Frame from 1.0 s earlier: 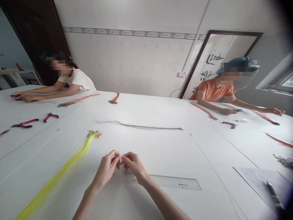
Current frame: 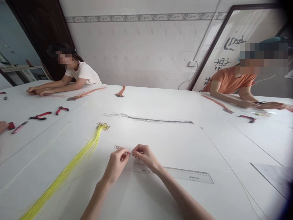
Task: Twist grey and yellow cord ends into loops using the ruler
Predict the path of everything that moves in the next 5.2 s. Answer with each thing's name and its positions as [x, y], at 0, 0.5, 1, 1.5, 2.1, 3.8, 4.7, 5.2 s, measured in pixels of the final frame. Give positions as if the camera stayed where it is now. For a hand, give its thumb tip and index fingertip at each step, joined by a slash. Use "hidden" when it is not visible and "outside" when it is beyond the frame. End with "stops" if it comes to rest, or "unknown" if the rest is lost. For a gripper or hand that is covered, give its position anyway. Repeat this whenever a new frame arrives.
single thin yellow cord: [131, 153] [134, 159] [134, 163] [134, 167] [133, 167] hidden [171, 132] [176, 138]
left hand: [128, 153]/[130, 157] [131, 158]/[132, 161] [130, 164]/[132, 168] [130, 170]/[132, 177] [129, 172]/[130, 178] unknown
right hand: [134, 152]/[133, 155] [139, 158]/[139, 161] [141, 161]/[140, 164] [141, 161]/[141, 164] [141, 162]/[141, 164] [152, 153]/[151, 158] [175, 131]/[178, 136] [180, 136]/[188, 142]

